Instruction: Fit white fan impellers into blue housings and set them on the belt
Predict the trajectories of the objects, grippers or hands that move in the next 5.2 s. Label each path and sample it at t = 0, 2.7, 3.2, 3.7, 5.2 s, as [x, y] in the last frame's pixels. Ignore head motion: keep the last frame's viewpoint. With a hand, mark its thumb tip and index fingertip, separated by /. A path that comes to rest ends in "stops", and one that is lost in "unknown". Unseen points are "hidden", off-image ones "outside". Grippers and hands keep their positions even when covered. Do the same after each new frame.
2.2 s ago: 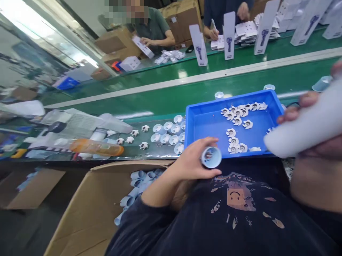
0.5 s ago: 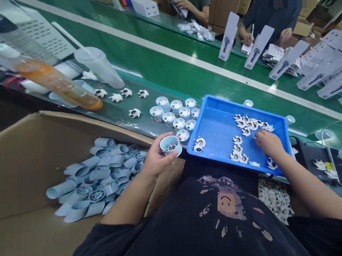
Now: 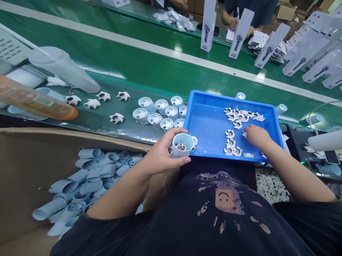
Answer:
white dispenser bottle with green cap: [329, 141] [307, 145] [321, 151] [316, 150] [309, 143]
light blue fan housing: [182, 145] [254, 95] stops
right hand: [248, 134]/[246, 133] [323, 149]/[337, 139] [325, 155]/[339, 148] outside/[330, 144] outside

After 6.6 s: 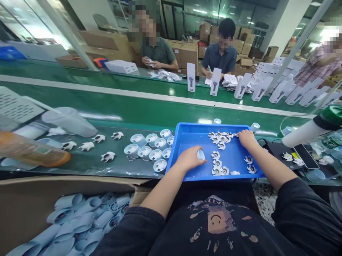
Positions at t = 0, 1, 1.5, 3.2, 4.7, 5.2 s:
light blue fan housing: [200, 154] [212, 158] [218, 166] [216, 153] [223, 122] [223, 122]
white fan impeller: [237, 134] [228, 159] [222, 166] [215, 152] [223, 122] [223, 122]
left hand: [205, 162]/[202, 151] [214, 168]/[216, 150] [222, 171]/[224, 157] [220, 159]/[218, 141] unknown
right hand: [235, 139]/[239, 136] [223, 164]/[221, 153] [226, 166]/[222, 162] [247, 179]/[240, 183] unknown

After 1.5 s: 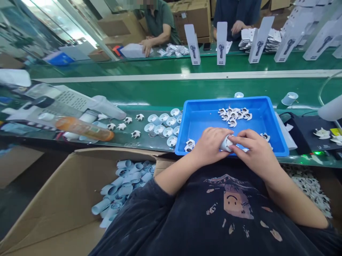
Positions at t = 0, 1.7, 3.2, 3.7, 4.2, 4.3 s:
white dispenser bottle with green cap: [332, 109] [332, 109] hidden hidden [309, 121] [309, 114]
light blue fan housing: [225, 143] [223, 129] [236, 94] stops
light blue fan housing: hidden hidden hidden hidden [189, 135] [215, 140]
white fan impeller: [229, 143] [223, 128] [236, 93] stops
left hand: [230, 148]/[233, 135] [229, 136]/[226, 117] unknown
right hand: [232, 143]/[228, 140] [253, 159]/[246, 162] unknown

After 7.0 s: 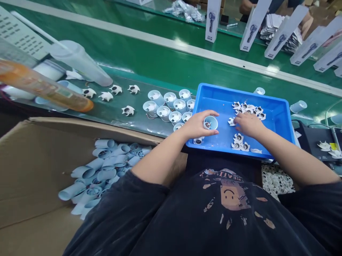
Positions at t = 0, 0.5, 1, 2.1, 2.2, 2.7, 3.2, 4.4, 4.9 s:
light blue fan housing: [210, 124] [210, 122] [208, 117] [221, 133] [212, 117] [227, 99] [241, 82] stops
light blue housing with impeller: [150, 107] [150, 107] [150, 107] [150, 107] [150, 107] [150, 107] [150, 112] [194, 77] [196, 77]
light blue housing with impeller: [155, 96] [155, 96] [155, 96] [155, 96] [155, 96] [155, 96] [155, 96] [155, 96] [149, 72]
white fan impeller: [232, 122] [232, 121] [236, 112] [220, 132] [212, 116] [227, 98] [242, 81] stops
left hand: [218, 133]/[218, 117] [218, 131]/[217, 118] [214, 127]/[211, 110] [218, 143]/[223, 121] [212, 125]/[214, 102] [237, 87]/[235, 82] [150, 115]/[150, 117] [195, 86]/[196, 74] [152, 80]/[153, 65]
right hand: [237, 127]/[235, 123] [234, 122]/[231, 119] [237, 116]/[236, 111] [233, 160]/[226, 149] [241, 161]/[235, 152] [255, 163]/[248, 158] [257, 162]/[251, 158] unknown

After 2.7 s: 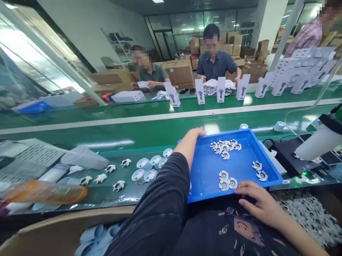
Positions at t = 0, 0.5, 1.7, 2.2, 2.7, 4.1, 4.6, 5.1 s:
light blue fan housing: [193, 148] [201, 131] [201, 131] [201, 131] [201, 131] hidden hidden hidden
light blue housing with impeller: [138, 175] [136, 180] [168, 138] [167, 140] [167, 140] [167, 140] hidden hidden
light blue housing with impeller: [143, 164] [143, 164] [143, 164] [135, 145] [130, 142] [132, 148] stops
white fan impeller: [193, 147] [201, 131] [201, 131] [201, 131] [201, 131] hidden hidden hidden
cardboard box of blue housings: [75, 235] [75, 235] [75, 235] [75, 235] [75, 235] [75, 235] [75, 235] outside
left hand: [209, 128]/[207, 124] [138, 182]/[138, 184] [176, 140]/[175, 130] [139, 149]/[140, 138] [134, 144]/[126, 133] unknown

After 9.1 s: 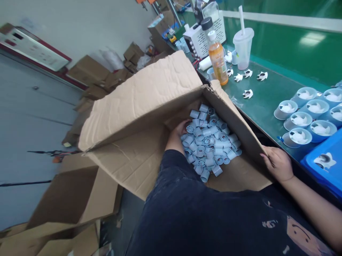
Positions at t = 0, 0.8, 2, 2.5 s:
left hand: [191, 119]/[192, 121] [209, 129]/[210, 130] [214, 112]/[212, 117] [221, 148]/[223, 138]

